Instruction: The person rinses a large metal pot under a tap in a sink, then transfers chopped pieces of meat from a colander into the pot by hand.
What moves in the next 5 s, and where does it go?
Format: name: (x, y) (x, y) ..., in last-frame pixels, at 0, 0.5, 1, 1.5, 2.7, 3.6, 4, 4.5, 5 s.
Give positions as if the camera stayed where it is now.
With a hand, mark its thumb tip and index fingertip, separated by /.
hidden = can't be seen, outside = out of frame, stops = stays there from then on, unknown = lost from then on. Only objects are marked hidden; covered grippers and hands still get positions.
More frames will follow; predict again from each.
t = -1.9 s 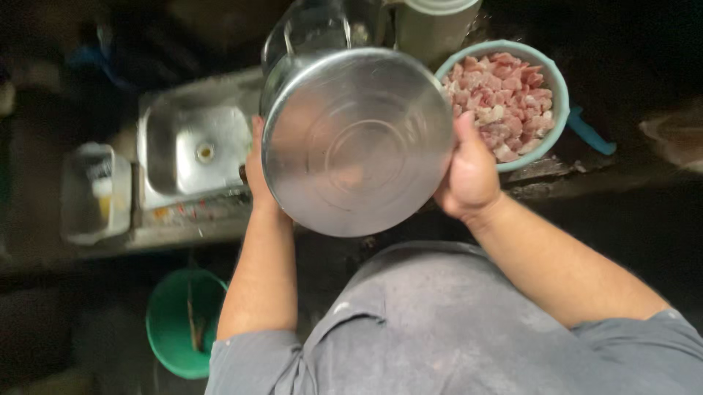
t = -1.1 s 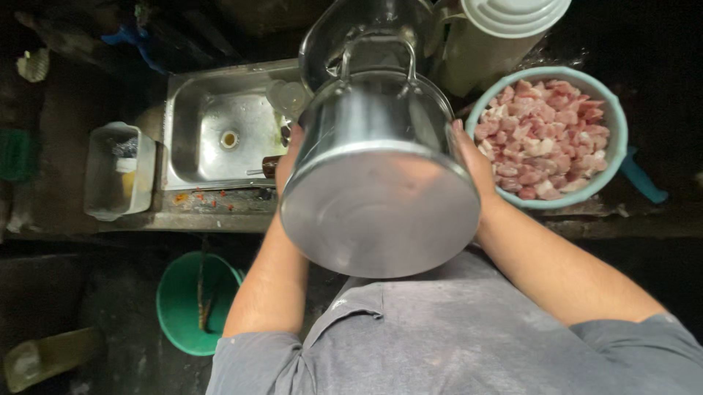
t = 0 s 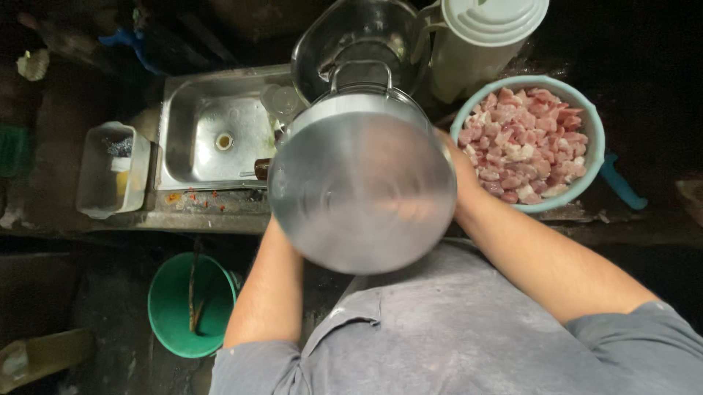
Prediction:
large steel pot: (361, 178) (366, 177) (368, 179) (378, 174) (399, 183) (421, 175) (403, 189) (401, 200) (442, 206)
left hand: (294, 131)/(322, 134) (297, 134)/(324, 136) (301, 134)/(326, 135) (302, 132)/(326, 133) (318, 141)/(331, 149) (128, 45)/(108, 40) (107, 26)/(116, 31) (116, 61)/(96, 43) (186, 56)/(180, 68)
right hand: (431, 127)/(414, 127) (435, 127)/(424, 136) (440, 125)/(424, 132) (456, 119)/(436, 122) (434, 132)/(415, 138) (446, 155)/(427, 160) (444, 163)/(426, 169) (453, 170)/(435, 175) (481, 175)/(462, 179)

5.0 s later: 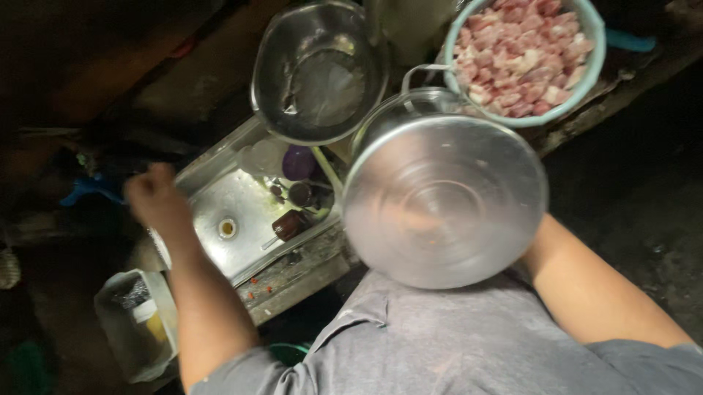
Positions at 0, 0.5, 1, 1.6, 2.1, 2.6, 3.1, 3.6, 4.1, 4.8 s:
large steel pot: (442, 189) (691, 127) (686, 108) (583, 81) (510, 72) (497, 82) (519, 85) (530, 84) (529, 78) (512, 86)
light blue plastic colander: (524, 55) (524, 55) (511, 80) (390, 178) (354, 193) (353, 194) (364, 186) (392, 174) (404, 158) (392, 164)
left hand: (158, 165)/(158, 178) (434, 115)/(415, 110) (430, 127)/(424, 127) (348, 223)/(341, 211) (334, 238)/(329, 232) (335, 239)/(326, 226) (340, 233)/(329, 221) (358, 216)/(353, 207) (363, 185)/(332, 179) (403, 181)/(390, 145)
right hand: (463, 143)/(448, 155) outside/(698, 83) outside (688, 15)/(673, 40) (510, 129)/(550, 112) (542, 142)/(546, 125) (569, 117)/(582, 110) (585, 113)/(597, 108) (582, 110)/(591, 107) (528, 161)/(544, 145)

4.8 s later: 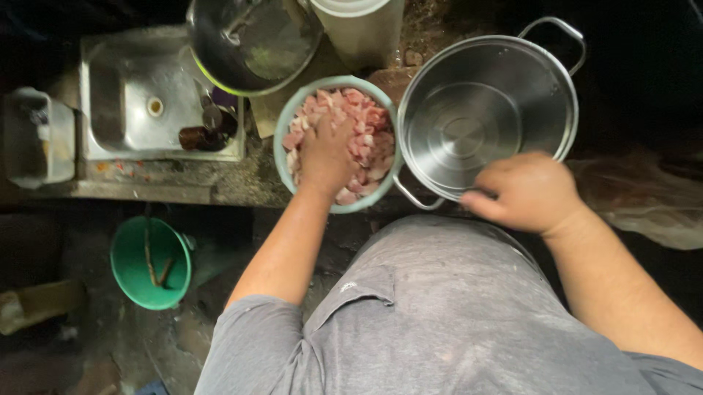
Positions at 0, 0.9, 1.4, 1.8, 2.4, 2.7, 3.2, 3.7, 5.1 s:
handful of chopped meat: hidden (321, 125) (324, 125) (325, 124) (482, 107) (469, 134) (466, 140) stops
handful of chopped meat: hidden hidden hidden hidden hidden hidden hidden (343, 123) (459, 95)
left hand: (350, 162)/(351, 120) (323, 142)/(315, 115) (326, 141)/(317, 114) (330, 132)/(324, 111) (470, 119)/(487, 86) (466, 120)/(481, 101) (361, 106)/(347, 75) (362, 153)/(371, 110) (460, 113)/(468, 96)
right hand: (465, 201)/(487, 192) (449, 210)/(469, 200) (457, 206)/(467, 198) (452, 204)/(465, 196) (460, 203)/(472, 199) (462, 206)/(472, 203) (458, 205)/(476, 198) (458, 203)/(476, 200) (455, 207)/(480, 206)

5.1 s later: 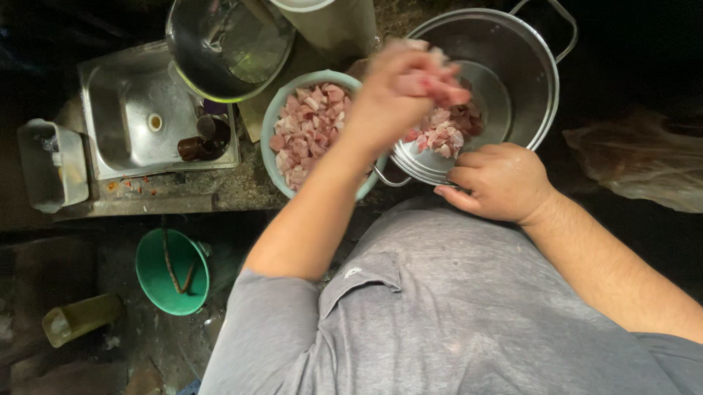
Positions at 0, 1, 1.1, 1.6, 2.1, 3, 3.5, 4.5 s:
handful of chopped meat: hidden hidden hidden (325, 131) (282, 123) (459, 112) hidden hidden
left hand: (432, 93)/(437, 75) (346, 175)/(322, 125) (351, 181)/(331, 130) (333, 138)/(336, 127) (298, 128)/(281, 112) (455, 106)/(469, 79) (337, 151)/(306, 97) (318, 139)/(311, 120)
right hand: (439, 189)/(464, 186) (438, 187)/(450, 178) (438, 187)/(449, 176) (438, 190)/(449, 181) (439, 190)/(455, 181) (440, 197)/(458, 188) stops

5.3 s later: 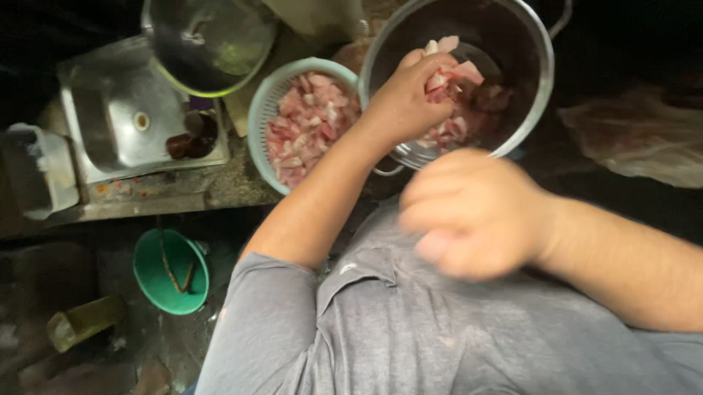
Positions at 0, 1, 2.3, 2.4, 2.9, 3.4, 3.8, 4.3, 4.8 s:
handful of chopped meat: hidden hidden (312, 107) (301, 108) (257, 80) (441, 66) (439, 92) hidden hidden
left hand: (443, 107)/(451, 64) (346, 85)/(338, 69) (321, 125)/(306, 98) (308, 118)/(289, 89) (280, 96)/(251, 59) (452, 80)/(445, 34) (413, 91)/(431, 72) (343, 104)/(333, 81) (338, 178)/(321, 131)
right hand: (430, 248)/(420, 230) (461, 104)/(469, 117) (444, 170)/(471, 152) (444, 172)/(471, 155) (446, 171)/(474, 153) (446, 170)/(471, 154) (447, 173)/(473, 157) (445, 172)/(473, 157) (439, 180)/(467, 165)

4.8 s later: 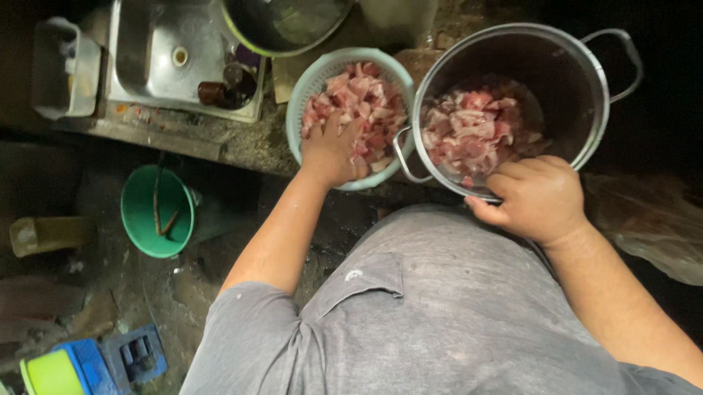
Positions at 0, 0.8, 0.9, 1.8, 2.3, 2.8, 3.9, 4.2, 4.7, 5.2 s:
handful of chopped meat: hidden (319, 110) (309, 104) (490, 109) hidden hidden hidden hidden hidden hidden
handful of chopped meat: hidden hidden hidden hidden hidden (364, 101) (501, 87) (488, 116) hidden hidden
left hand: (361, 171)/(358, 121) (327, 121)/(322, 105) (321, 113)/(314, 97) (481, 98)/(493, 65) (372, 154)/(375, 90) (373, 118)/(387, 96) (501, 107)/(507, 63) (475, 137)/(490, 128) (355, 110)/(340, 80) (363, 142)/(360, 92)

